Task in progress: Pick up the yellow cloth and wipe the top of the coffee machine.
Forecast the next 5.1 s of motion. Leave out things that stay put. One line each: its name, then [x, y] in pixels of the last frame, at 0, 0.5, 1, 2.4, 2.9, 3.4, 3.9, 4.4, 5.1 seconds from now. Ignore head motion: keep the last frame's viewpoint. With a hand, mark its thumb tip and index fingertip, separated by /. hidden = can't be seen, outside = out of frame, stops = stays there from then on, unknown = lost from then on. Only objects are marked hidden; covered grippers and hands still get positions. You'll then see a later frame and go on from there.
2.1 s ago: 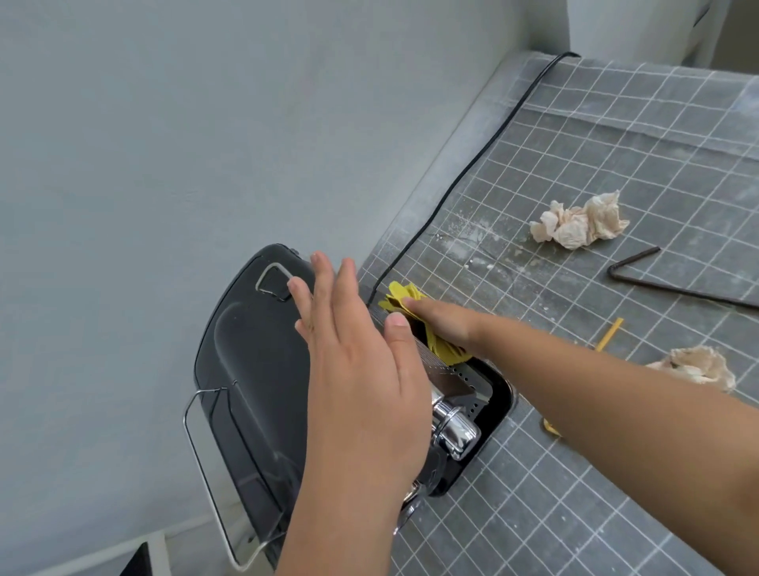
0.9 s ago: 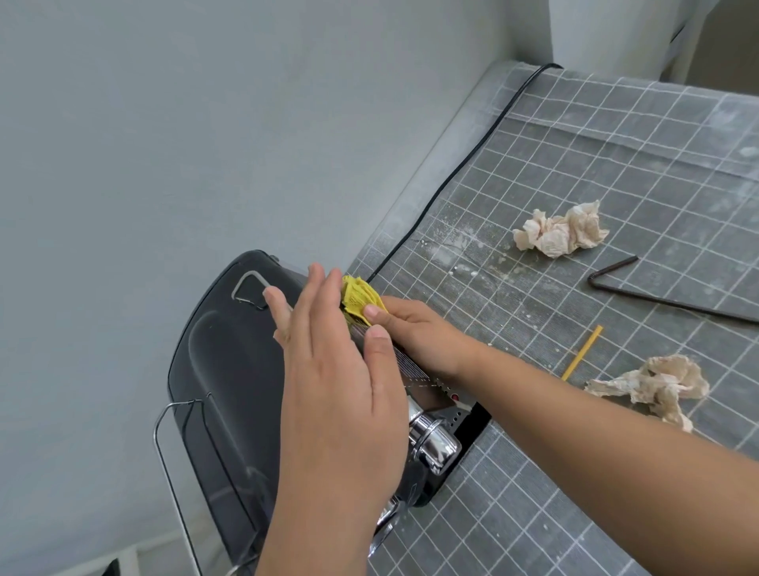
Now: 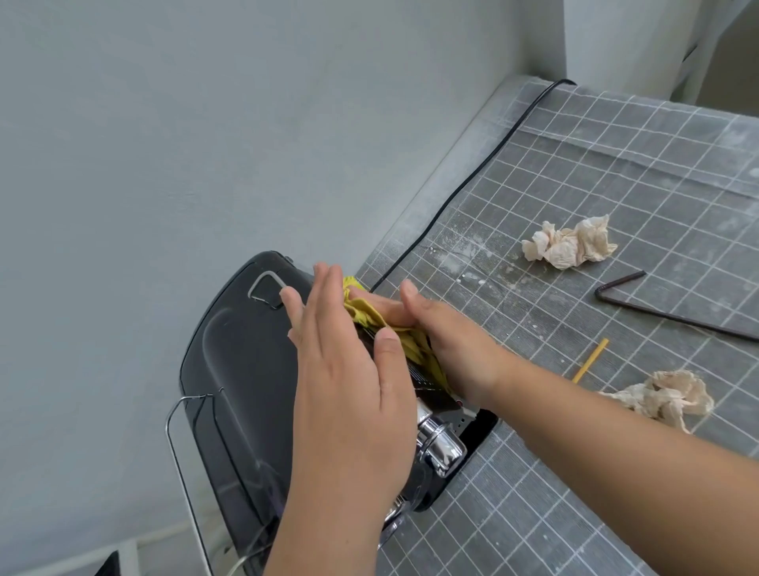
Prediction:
yellow cloth: [385, 327] [346, 297] [412, 345] [410, 355] [328, 262] [388, 383] [251, 371] [242, 459] [198, 416]
left hand: [380, 324]/[332, 252] [381, 320]/[333, 253] [382, 321]/[331, 252] [389, 314]/[333, 248] [415, 326]/[337, 263] [346, 477]/[264, 406] [199, 503]/[160, 467] [177, 518]/[157, 474] [184, 514]/[168, 474]
right hand: [380, 297]/[345, 306] [347, 293]/[330, 284] [375, 304]/[357, 295] [421, 364]/[388, 345] [341, 290]/[326, 288] [386, 372]/[354, 365] [256, 388]/[231, 391] [248, 528]/[218, 533] [216, 466]/[192, 473]

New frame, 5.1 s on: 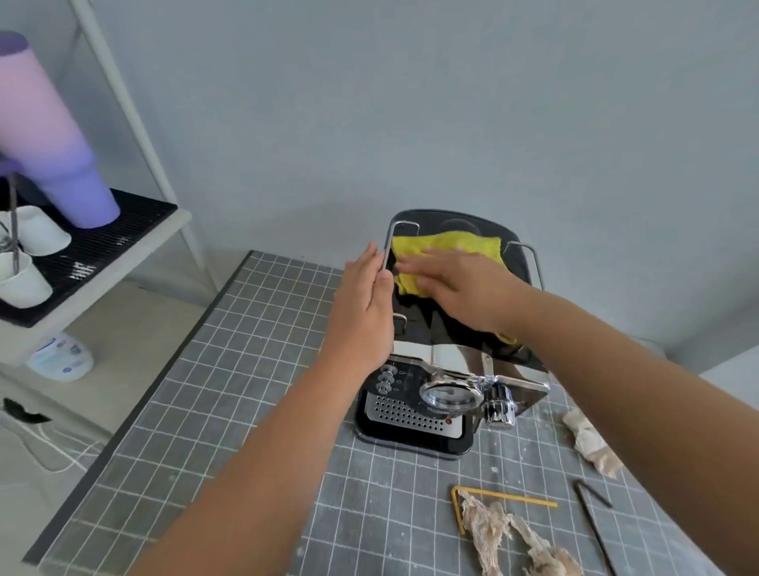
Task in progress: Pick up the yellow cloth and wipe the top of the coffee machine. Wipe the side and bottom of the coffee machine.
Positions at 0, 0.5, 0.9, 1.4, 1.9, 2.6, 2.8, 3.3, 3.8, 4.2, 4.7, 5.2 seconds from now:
yellow cloth: [448, 251] [446, 234] [432, 253] [432, 246] [454, 288] [466, 354] [471, 353] [444, 336] [385, 285] [374, 288] [381, 264] [391, 244]
left hand: [384, 269]/[382, 244] [384, 266]/[376, 235] [381, 265]/[367, 234] [383, 265]/[373, 230] [381, 267]/[364, 231] [449, 338]/[400, 313] [451, 334]/[407, 320] [399, 301]/[386, 293] [376, 265]/[370, 269] [374, 298]/[377, 272] [373, 277]/[384, 254] [386, 251]/[392, 225]
right hand: [418, 276]/[391, 259] [409, 257]/[384, 242] [418, 273]/[389, 257] [406, 258]/[384, 247] [426, 310]/[405, 278] [485, 378]/[518, 274] [554, 335]/[589, 270] [524, 307]/[516, 268] [435, 295]/[419, 265] [401, 310]/[403, 302] [392, 319]/[370, 278] [384, 314]/[375, 280]

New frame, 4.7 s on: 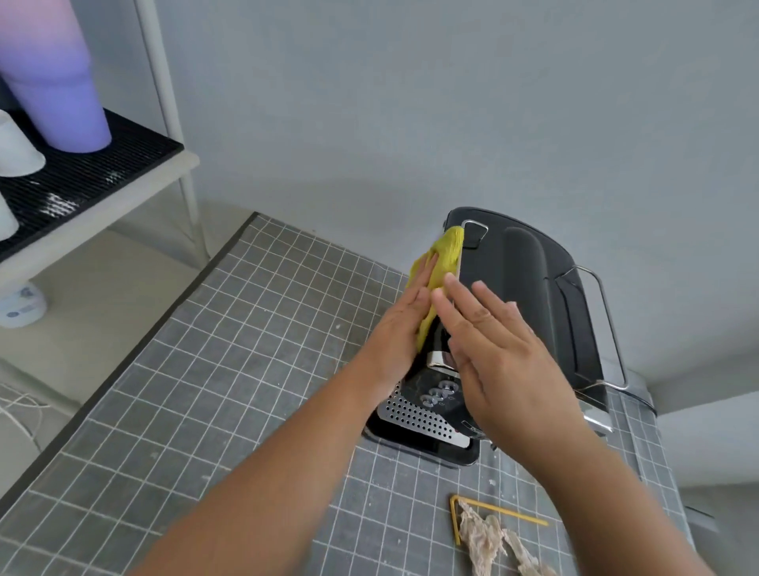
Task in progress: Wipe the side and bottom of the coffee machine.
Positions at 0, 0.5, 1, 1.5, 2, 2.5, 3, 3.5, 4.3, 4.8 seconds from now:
yellow cloth: [441, 271] [451, 249] [446, 256] [393, 320] [380, 376] [407, 288] [436, 293] [428, 280] [434, 300] [423, 263]
left hand: [433, 286]/[442, 259] [448, 257]/[453, 227] [439, 266]/[441, 238] [401, 310]/[404, 301] [379, 392]/[376, 369] [407, 294]/[411, 288] [427, 323]/[440, 284] [424, 303]/[438, 283] [428, 327]/[445, 291] [425, 281]/[431, 290]

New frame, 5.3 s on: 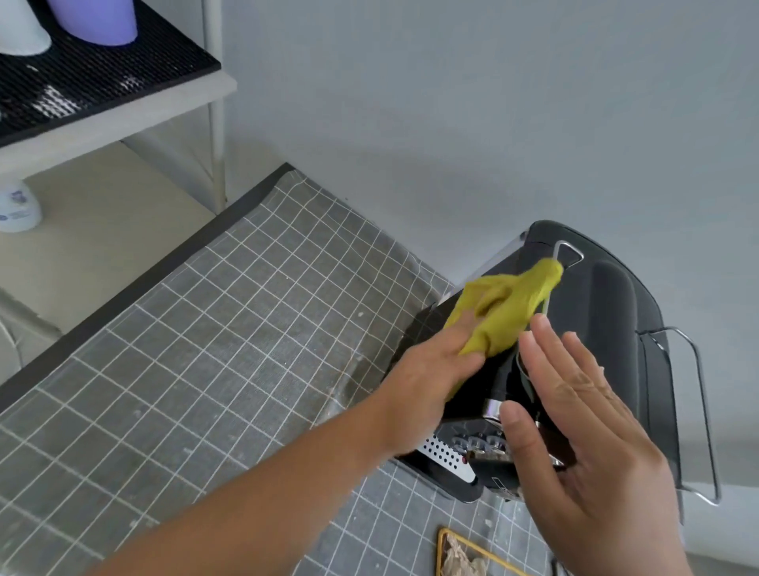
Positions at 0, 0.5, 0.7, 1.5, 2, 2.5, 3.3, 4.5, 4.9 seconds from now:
yellow cloth: [500, 309] [460, 322] [433, 373] [439, 354] [456, 317] [488, 335] [412, 342] [417, 384] [403, 364]
left hand: [475, 359]/[491, 321] [454, 348]/[485, 334] [438, 377]/[470, 370] [455, 340]/[461, 362] [457, 337]/[461, 355] [479, 384]/[500, 335] [416, 355]/[399, 369] [413, 399]/[408, 369] [403, 369]/[389, 340]

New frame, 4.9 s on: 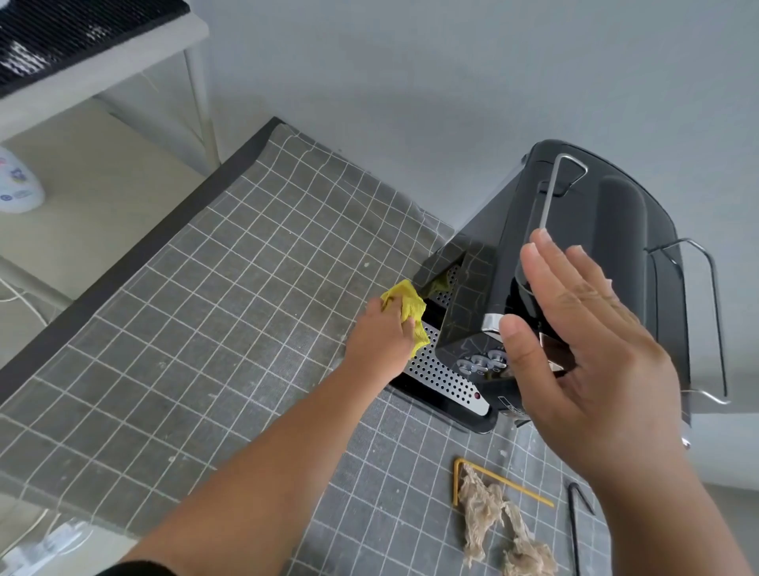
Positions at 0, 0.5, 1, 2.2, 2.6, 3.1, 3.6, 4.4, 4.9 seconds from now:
yellow cloth: [409, 309] [404, 307] [417, 306] [416, 305] [415, 300] [424, 289] [410, 311] [370, 310] [381, 369]
left hand: [409, 313]/[395, 287] [405, 292]/[396, 284] [428, 300]/[409, 278] [428, 303]/[410, 285] [412, 292]/[411, 274] [441, 285]/[429, 269] [407, 294]/[409, 278] [360, 278]/[374, 269] [316, 312]/[377, 300]
right hand: [518, 316]/[534, 249] [515, 319]/[529, 253] [515, 317]/[532, 250] [514, 321]/[526, 257] [512, 325]/[524, 261] [513, 322]/[523, 258] [511, 327]/[524, 259] [575, 333]/[552, 295] [408, 375]/[405, 347]

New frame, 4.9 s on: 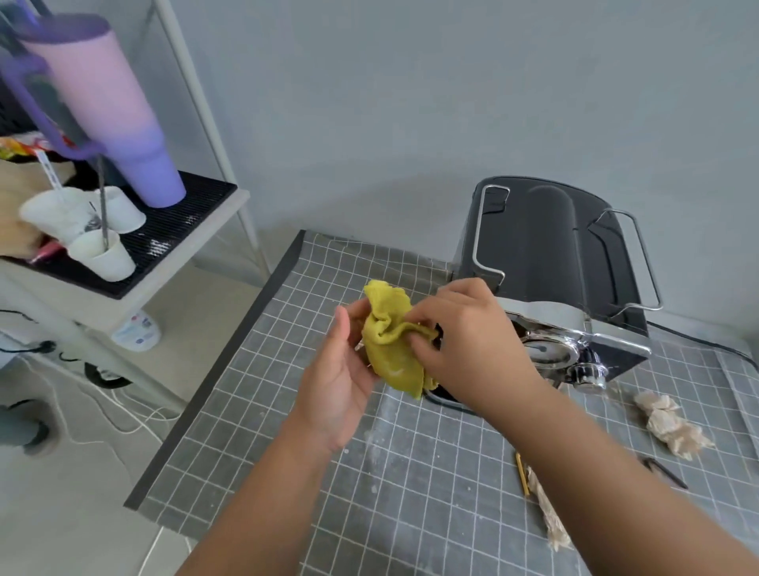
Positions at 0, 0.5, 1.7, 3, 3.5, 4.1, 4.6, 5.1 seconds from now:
yellow cloth: [394, 338] [411, 387] [611, 373] [554, 285] [566, 305] [555, 300] [526, 252] [542, 264]
left hand: [345, 310]/[382, 300] [384, 382]/[385, 355] [557, 363]/[534, 324] [464, 232]/[474, 209] [506, 163]/[495, 173] [477, 194]/[479, 179] [472, 184]/[471, 174] [472, 192]/[453, 193]
right hand: [411, 337]/[406, 322] [429, 332]/[427, 323] [590, 293]/[656, 268] [496, 235]/[482, 233] [497, 234]/[483, 237] [509, 269]/[491, 268] [483, 185]/[478, 186] [533, 196]/[523, 193]

